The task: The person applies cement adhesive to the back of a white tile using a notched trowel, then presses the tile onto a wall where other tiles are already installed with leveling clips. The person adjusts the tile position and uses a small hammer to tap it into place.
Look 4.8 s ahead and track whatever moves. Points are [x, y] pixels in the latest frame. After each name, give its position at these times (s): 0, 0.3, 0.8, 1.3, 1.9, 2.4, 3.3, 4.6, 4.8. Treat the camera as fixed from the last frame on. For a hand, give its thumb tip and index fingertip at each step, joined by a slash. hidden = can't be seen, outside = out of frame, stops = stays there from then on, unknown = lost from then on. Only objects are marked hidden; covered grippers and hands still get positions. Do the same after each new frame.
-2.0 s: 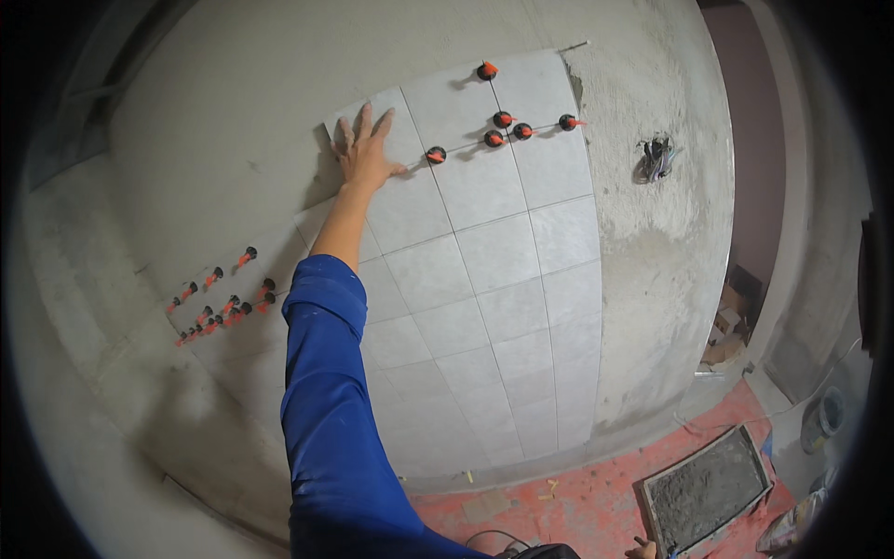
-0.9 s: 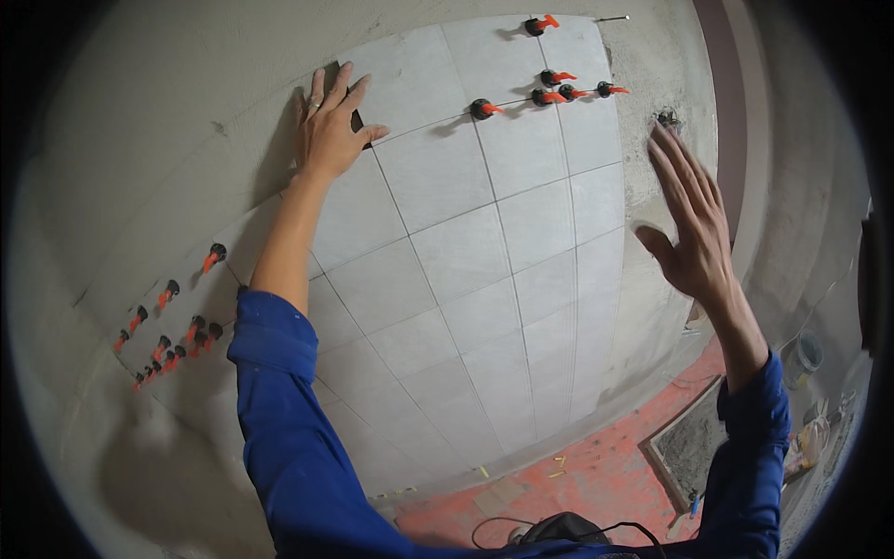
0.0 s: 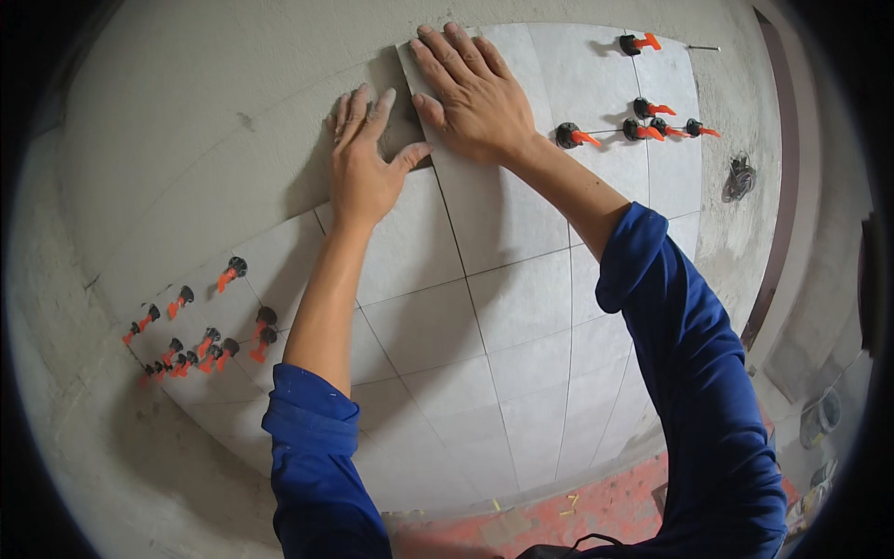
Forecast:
white square tile: [475, 92] [467, 98] [478, 90] [474, 93] [470, 92] [477, 93] [455, 92] [476, 96] [472, 92]
left hand: [429, 149]/[391, 94] [434, 147]/[373, 88] [436, 143]/[373, 85] [434, 146]/[373, 87] [436, 148]/[372, 90] [416, 133]/[369, 89] [361, 46]/[361, 28] [399, 186]/[376, 139] [396, 186]/[374, 140]
right hand: [418, 97]/[414, 43] [435, 37]/outside [426, 86]/[433, 33] [422, 75]/[428, 9] [451, 57]/outside [450, 113]/[457, 68] [591, 427]/[598, 433] [451, 52]/outside [441, 86]/[458, 26]

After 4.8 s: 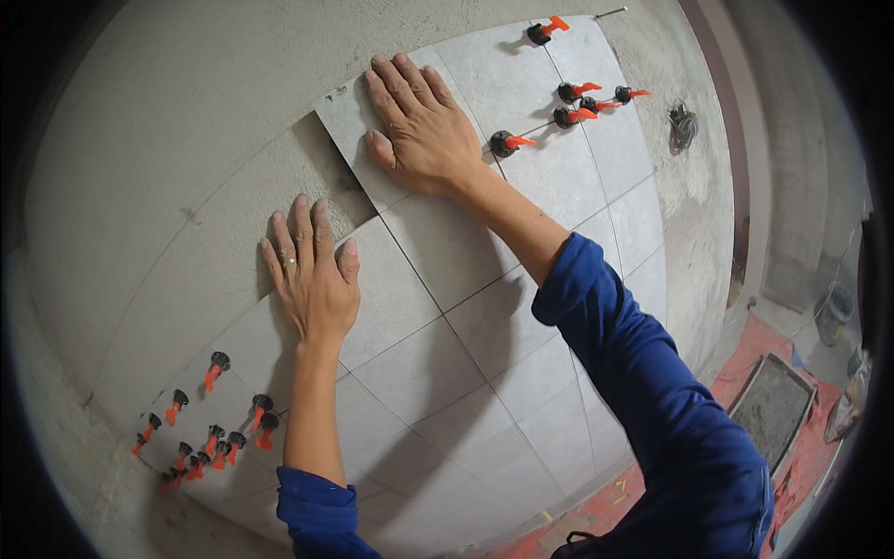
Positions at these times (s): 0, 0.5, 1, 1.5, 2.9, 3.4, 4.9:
left hand: [350, 243]/[317, 203] [347, 244]/[317, 205] [349, 244]/[318, 204] [346, 244]/[317, 203] [352, 243]/[321, 205] [352, 242]/[322, 203] [251, 144]/[241, 137]
right hand: [366, 131]/[368, 66] [355, 120]/[360, 25] [353, 132]/[351, 66] [356, 132]/[358, 70] [350, 94]/[361, 20] [347, 88]/[353, 17] [437, 266]/[421, 213]

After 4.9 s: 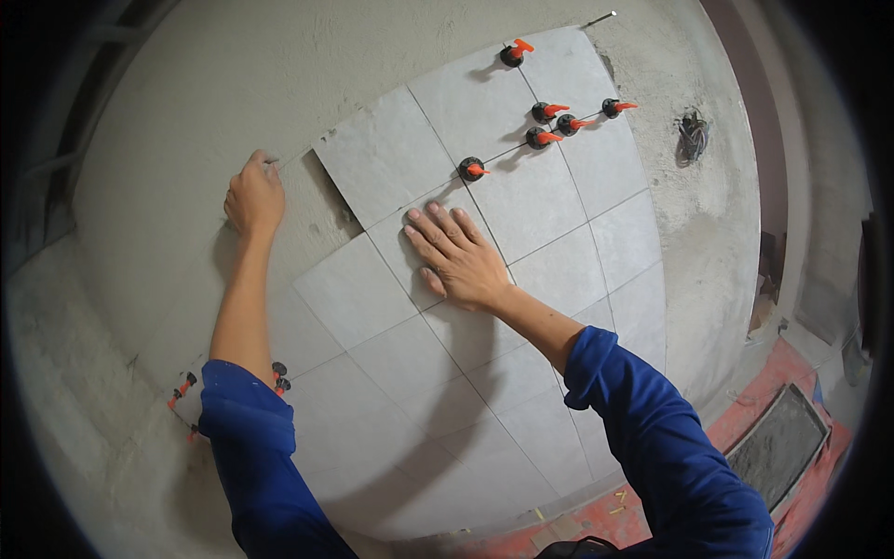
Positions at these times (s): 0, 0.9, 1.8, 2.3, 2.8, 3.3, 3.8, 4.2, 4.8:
white square tile: [386, 155] [386, 155] [392, 154] [395, 154] [329, 204] [392, 158] [390, 156] [374, 178] [385, 163]
left hand: [274, 167]/[266, 160] [346, 230]/[321, 193] [342, 264]/[321, 231] [340, 263]/[320, 231] [339, 265]/[319, 233] [336, 265]/[317, 233] [377, 236]/[364, 196] [406, 258]/[387, 223] [405, 256]/[380, 218]

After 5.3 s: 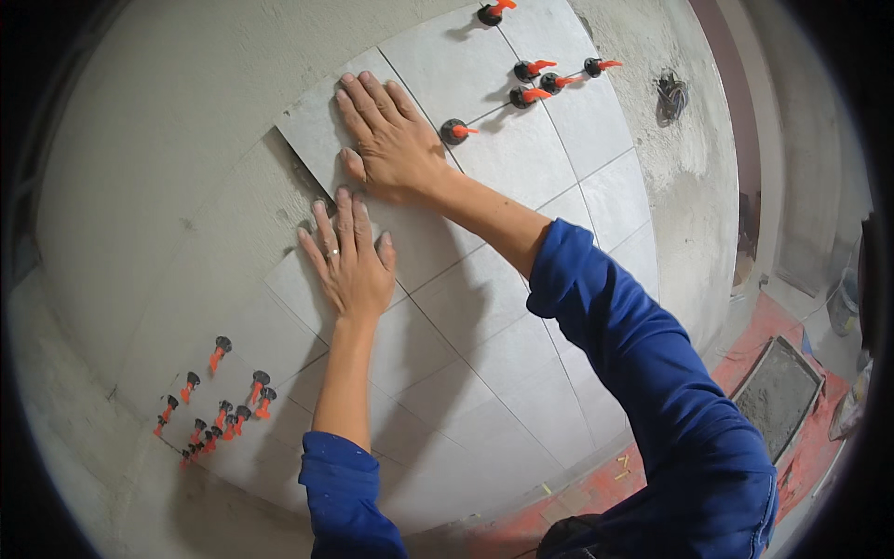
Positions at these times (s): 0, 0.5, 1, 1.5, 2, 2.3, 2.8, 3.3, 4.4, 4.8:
left hand: [384, 235]/[357, 194] [427, 191]/[415, 146] [422, 175]/[402, 129] [393, 105]/[363, 65] [300, 115]/[273, 87] [246, 158]/[237, 143] [312, 202]/[289, 168] [403, 372]/[394, 346] [400, 380]/[399, 365] [401, 390]/[404, 372]
right hand: [348, 152]/[345, 94] [507, 364]/[495, 325] [615, 425]/[614, 400] [652, 461]/[655, 445] [666, 459]/[668, 446] [666, 420]/[662, 405] [571, 353]/[554, 314] [339, 147]/[328, 91] [338, 127]/[340, 63] [337, 132]/[346, 64]

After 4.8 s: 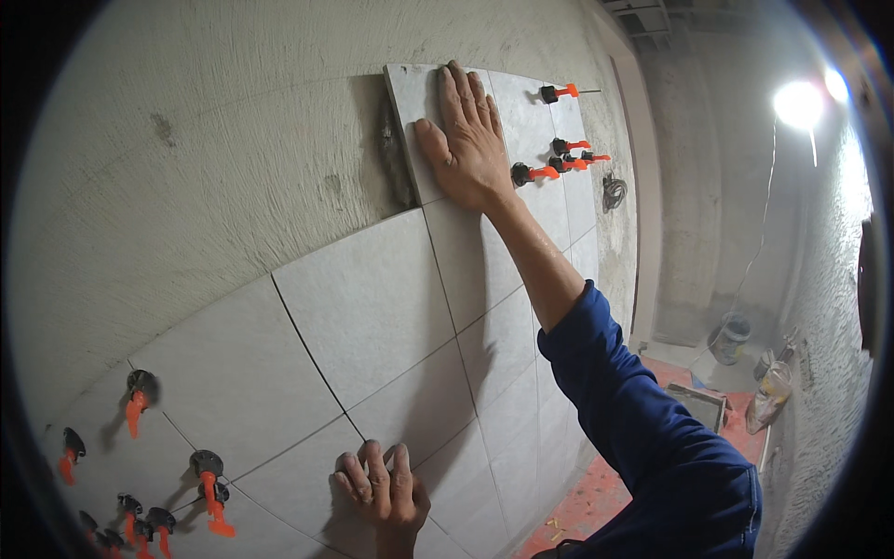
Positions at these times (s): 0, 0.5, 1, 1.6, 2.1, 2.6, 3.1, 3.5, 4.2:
white square tile: [447, 130] [453, 127] [451, 129] [455, 129] [451, 129] [448, 129] [416, 134] [396, 138] [368, 144]
left hand: [394, 473]/[396, 449] [395, 473]/[394, 449] [394, 471]/[395, 452] [389, 473]/[389, 452] [388, 472]/[385, 449] [417, 259]/[416, 193] [432, 134]/[417, 80] unknown
right hand: [418, 125]/[449, 70] [424, 120]/[454, 62] [428, 119]/[472, 79] [540, 36]/outside unknown

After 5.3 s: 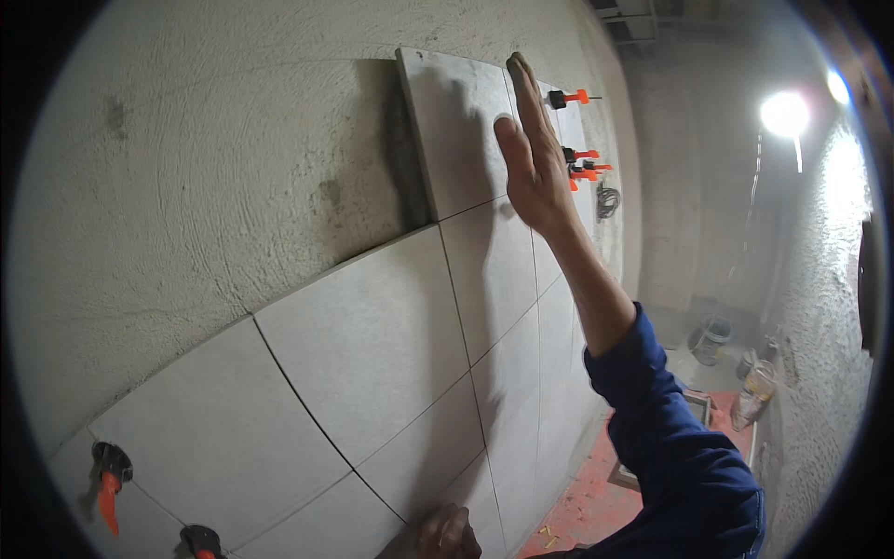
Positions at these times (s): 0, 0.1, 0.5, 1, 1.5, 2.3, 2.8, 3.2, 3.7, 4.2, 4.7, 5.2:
white square tile: [464, 131] [468, 128] [482, 127] [485, 123] [461, 129] [461, 129] [461, 129] [461, 129] [461, 129] [461, 129] [461, 129] hidden
left hand: [458, 518]/[457, 509] [460, 520]/[458, 511] [482, 523]/[479, 505] [484, 523]/[478, 500] [472, 501]/[476, 483] [453, 494]/[460, 478] [463, 486]/[460, 481] [448, 252]/[459, 196] [453, 252]/[452, 191] [450, 270]/[439, 201] [664, 450]/[643, 474] [742, 378]/[735, 389]
right hand: [494, 123]/[512, 69] [475, 111]/[498, 73] [515, 101]/[524, 72] [504, 91]/[523, 60] [541, 110]/[536, 92] [547, 350]/[555, 345] [659, 526]/[661, 529] [659, 511]/[658, 512] [677, 543]/[678, 544] [682, 517]/[684, 522] [752, 407]/[755, 385] [712, 556]/outside

